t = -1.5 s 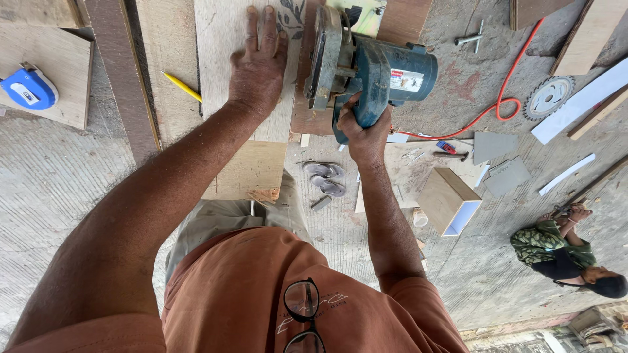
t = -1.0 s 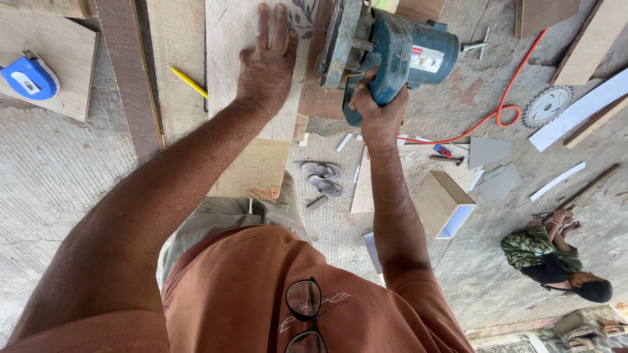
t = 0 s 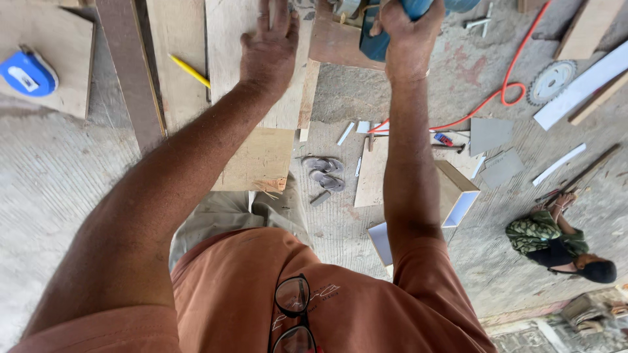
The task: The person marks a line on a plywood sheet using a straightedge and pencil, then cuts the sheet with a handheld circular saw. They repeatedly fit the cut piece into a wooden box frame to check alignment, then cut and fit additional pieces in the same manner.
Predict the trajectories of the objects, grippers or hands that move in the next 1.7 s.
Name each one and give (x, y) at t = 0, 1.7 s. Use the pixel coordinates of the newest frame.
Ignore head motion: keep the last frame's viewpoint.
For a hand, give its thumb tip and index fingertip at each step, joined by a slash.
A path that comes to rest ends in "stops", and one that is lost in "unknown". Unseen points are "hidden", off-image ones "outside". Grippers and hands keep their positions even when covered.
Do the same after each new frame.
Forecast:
teal circular saw with orange cord: (402, 18) (501, 71)
left hand: (268, 49)/(294, 9) (264, 32)/outside
right hand: (388, 1)/(390, 2) (312, 158)/(303, 154)

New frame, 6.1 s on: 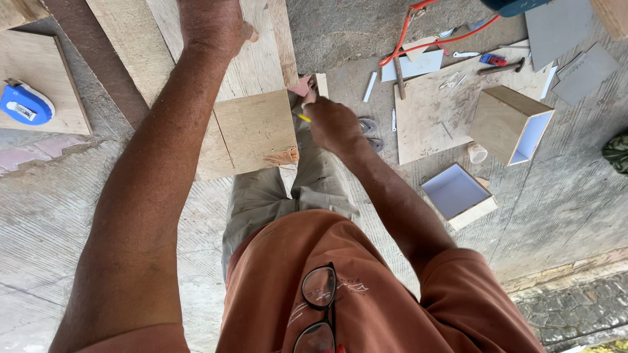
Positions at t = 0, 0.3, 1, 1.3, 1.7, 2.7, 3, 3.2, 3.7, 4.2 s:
yellow pencil: (305, 118) (325, 50) (288, 59) (315, 89) (393, 195) hidden hidden hidden hidden hidden
narrow plywood piece with white spot: (285, 41) (285, 41) (265, 15) (281, 58) (381, 162) (459, 220) (476, 222) (481, 208) (486, 212) (535, 200)
pale plywood sheet with leaf print: (235, 44) (235, 44) outside outside (173, 12) (173, 12) (173, 12) (173, 12) (173, 12) hidden
right hand: (315, 120)/(310, 114) (304, 55)/(306, 44) (263, 64)/(272, 68) (299, 100)/(304, 100) (378, 205)/(374, 199) (336, 276)/(331, 266) (364, 264)/(366, 258) (390, 265)/(394, 259) (422, 271)/(424, 263) (461, 262)/(462, 258)

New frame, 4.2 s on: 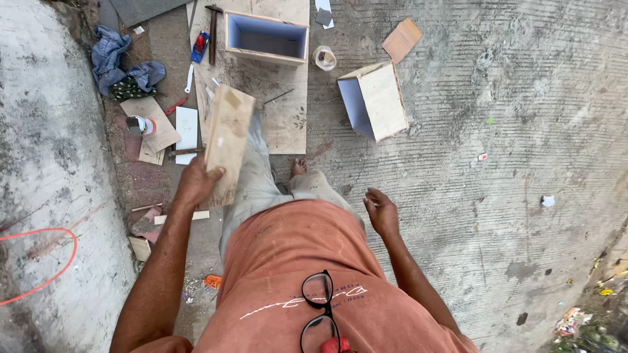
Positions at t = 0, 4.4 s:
narrow plywood piece with white spot: (228, 144) (294, 58)
right hand: (363, 198)/(367, 187) (318, 43)/(330, 44)

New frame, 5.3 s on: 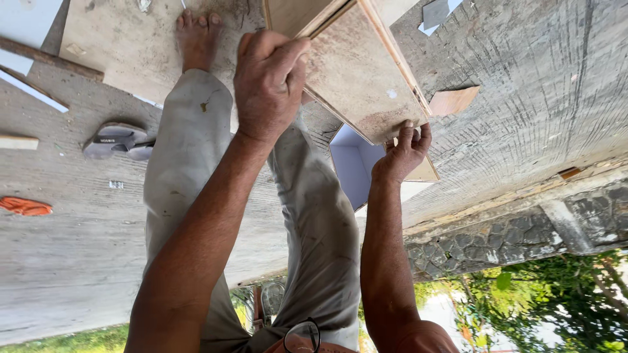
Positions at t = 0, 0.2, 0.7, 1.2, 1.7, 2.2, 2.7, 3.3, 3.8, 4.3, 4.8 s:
narrow plywood piece with white spot: (361, 74) (358, 74) (301, 72) (294, 54) (299, 60) (303, 60) (312, 62) (303, 60) (304, 66) (298, 70) (317, 86)
left hand: (301, 54)/(306, 40) (291, 57)/(297, 42) (182, 38)/(191, 21) outside outside/(152, 1) outside outside outside outside/(158, 9) outside/(161, 10) (227, 13)/(209, 38)
right hand: (409, 124)/(426, 120) (403, 123)/(419, 122) (357, 121)/(381, 127) (342, 116)/(376, 121) (339, 123)/(375, 123) (352, 144)/(383, 128) (371, 152)/(376, 128) (343, 121)/(388, 123) (346, 120)/(382, 123) (345, 127)/(382, 129) (346, 130)/(377, 129)

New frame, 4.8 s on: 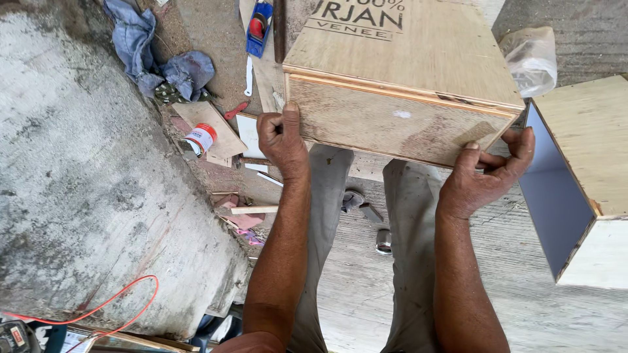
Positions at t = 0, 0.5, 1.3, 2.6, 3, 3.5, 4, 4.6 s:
narrow plywood piece with white spot: (394, 121) (415, 120) (363, 187) outside outside (199, 352) (174, 332) (138, 318)
left hand: (292, 107)/(290, 126) (307, 109)/(303, 128) (217, 252)/(215, 234) outside outside outside outside/(185, 349) (133, 318)/(117, 321)
right hand: (474, 149)/(525, 135) (495, 148)/(548, 132) (442, 250)/(484, 213) outside outside outside outside/(158, 344) (135, 342)/(120, 330)

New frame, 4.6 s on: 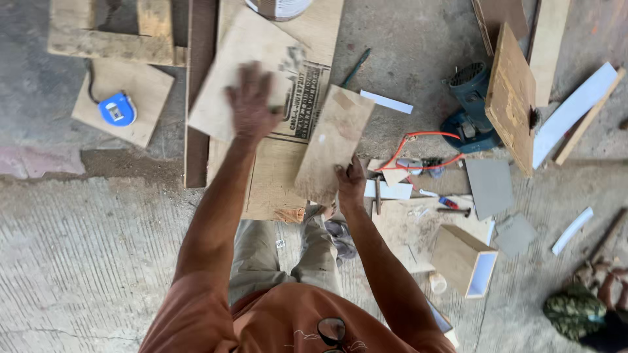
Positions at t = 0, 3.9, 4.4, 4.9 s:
narrow plywood piece with white spot: (334, 144) (299, 171) stops
pale plywood sheet with leaf print: (245, 78) (268, 144) (279, 119) (278, 117)
left hand: (287, 103)/(272, 62) (250, 122)/(227, 89) (258, 118)/(224, 84) (261, 121)/(225, 87)

